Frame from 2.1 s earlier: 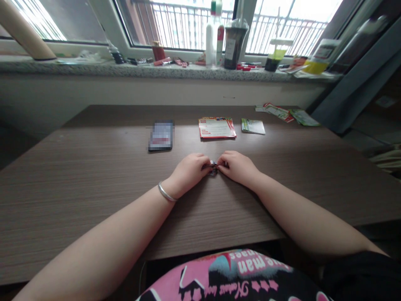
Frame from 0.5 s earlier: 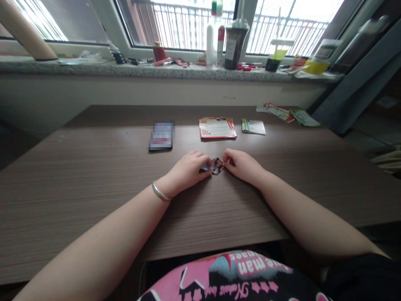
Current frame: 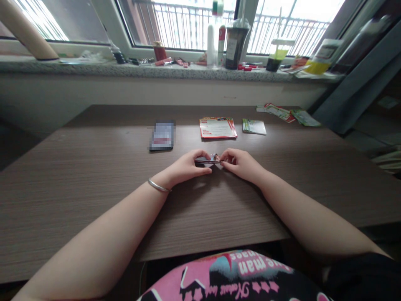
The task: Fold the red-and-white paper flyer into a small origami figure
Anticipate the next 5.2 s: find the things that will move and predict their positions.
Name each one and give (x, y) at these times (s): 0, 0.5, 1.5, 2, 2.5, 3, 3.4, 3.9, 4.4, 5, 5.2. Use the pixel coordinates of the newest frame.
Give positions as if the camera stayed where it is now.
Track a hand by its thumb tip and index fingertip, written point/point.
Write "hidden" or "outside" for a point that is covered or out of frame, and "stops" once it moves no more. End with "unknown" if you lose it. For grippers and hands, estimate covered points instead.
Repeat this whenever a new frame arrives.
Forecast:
folded printed paper flyer: (211, 162) (212, 163) (214, 166) (215, 167) (214, 158) (213, 159) (211, 158) (209, 163) (212, 162) (215, 158) (217, 154)
left hand: (211, 170)/(210, 162) (210, 164)/(211, 166) (207, 166)/(206, 170) (206, 170)/(209, 171) (211, 175)/(219, 160) (209, 172)/(208, 155) (206, 166)/(202, 152) (208, 166)/(203, 153) (209, 163)/(208, 150) (213, 162)/(206, 136) (216, 163)/(215, 157)
right hand: (222, 164)/(220, 163) (221, 163)/(219, 164) (227, 168)/(221, 172) (230, 171)/(222, 171) (227, 169)/(219, 165) (224, 168)/(219, 166) (223, 169)/(217, 165) (219, 171)/(214, 174) (217, 169)/(213, 157) (216, 166)/(215, 166) (216, 162)/(216, 163)

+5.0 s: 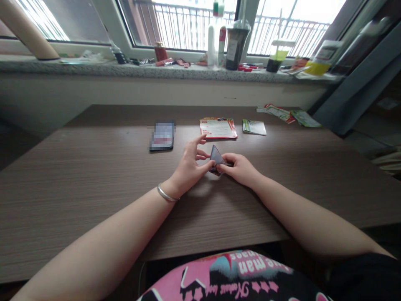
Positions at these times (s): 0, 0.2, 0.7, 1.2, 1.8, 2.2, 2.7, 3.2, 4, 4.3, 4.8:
left hand: (214, 163)/(208, 138) (217, 164)/(216, 158) (219, 166)/(218, 167) (218, 165)/(215, 169) (213, 165)/(212, 169) (212, 164)/(210, 166) (214, 165)/(211, 169) (213, 160)/(212, 155) (210, 160)/(215, 162) (213, 163)/(214, 161) (216, 165)/(212, 165)
right hand: (217, 167)/(216, 167) (217, 164)/(217, 164) (216, 161)/(214, 158) (216, 163)/(214, 159) (229, 151)/(229, 155) (230, 148)/(230, 152) (221, 158)/(219, 155) (219, 162)/(216, 159) (218, 166)/(216, 166) (215, 170)/(217, 167) (217, 162)/(220, 165)

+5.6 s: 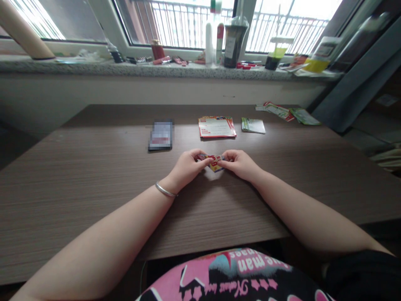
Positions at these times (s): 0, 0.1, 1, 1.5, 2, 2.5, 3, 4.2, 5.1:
left hand: (215, 160)/(209, 162) (214, 157)/(208, 158) (214, 163)/(213, 151) (211, 164)/(208, 157) (215, 167)/(210, 155) (210, 165)/(210, 161) (209, 164)/(210, 164) (210, 166)/(213, 168) (206, 170)/(215, 171)
right hand: (216, 163)/(219, 166) (216, 163)/(218, 167) (216, 159)/(220, 162) (216, 163)/(217, 161) (215, 168)/(216, 156) (219, 164)/(219, 161) (217, 164)/(214, 163) (219, 166)/(215, 167) (224, 166)/(221, 170)

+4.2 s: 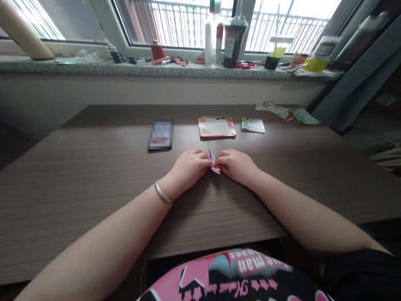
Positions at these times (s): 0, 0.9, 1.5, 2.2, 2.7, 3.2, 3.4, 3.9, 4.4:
left hand: (209, 166)/(213, 168) (205, 170)/(214, 171) (209, 174)/(212, 171) (208, 167)/(206, 162) (209, 172)/(203, 165) (211, 170)/(208, 167) (212, 168)/(210, 165) (209, 163)/(212, 160) (209, 165)/(214, 168)
right hand: (218, 165)/(214, 167) (223, 166)/(220, 169) (218, 164)/(221, 162) (217, 174)/(211, 162) (218, 174)/(213, 162) (218, 174)/(218, 170) (219, 171)/(220, 169) (221, 165)/(217, 162) (221, 168)/(216, 166)

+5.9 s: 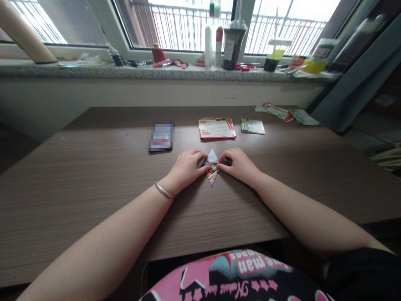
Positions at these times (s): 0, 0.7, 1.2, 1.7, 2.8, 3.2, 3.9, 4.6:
left hand: (210, 167)/(208, 159) (207, 164)/(207, 162) (208, 165)/(210, 165) (208, 166)/(210, 168) (206, 171)/(208, 171) (209, 174)/(215, 169) (208, 170)/(209, 169) (210, 168)/(207, 168)
right hand: (217, 166)/(219, 164) (216, 167)/(216, 160) (218, 164)/(217, 163) (219, 165)/(216, 166) (220, 170)/(220, 166) (220, 167)/(216, 155) (218, 169)/(215, 168) (214, 168)/(215, 169)

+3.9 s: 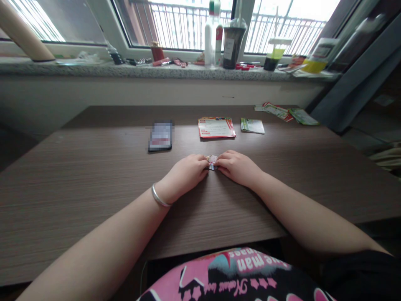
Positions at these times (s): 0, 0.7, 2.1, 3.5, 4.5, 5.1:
left hand: (207, 169)/(209, 168) (210, 168)/(206, 167) (209, 172)/(216, 169) (211, 173)/(218, 170) (210, 174)/(216, 171) (206, 174)/(210, 174)
right hand: (217, 168)/(215, 167) (214, 167)/(215, 168) (219, 166)/(224, 170) (220, 165)/(226, 167) (224, 168)/(222, 172) (227, 168)/(224, 171)

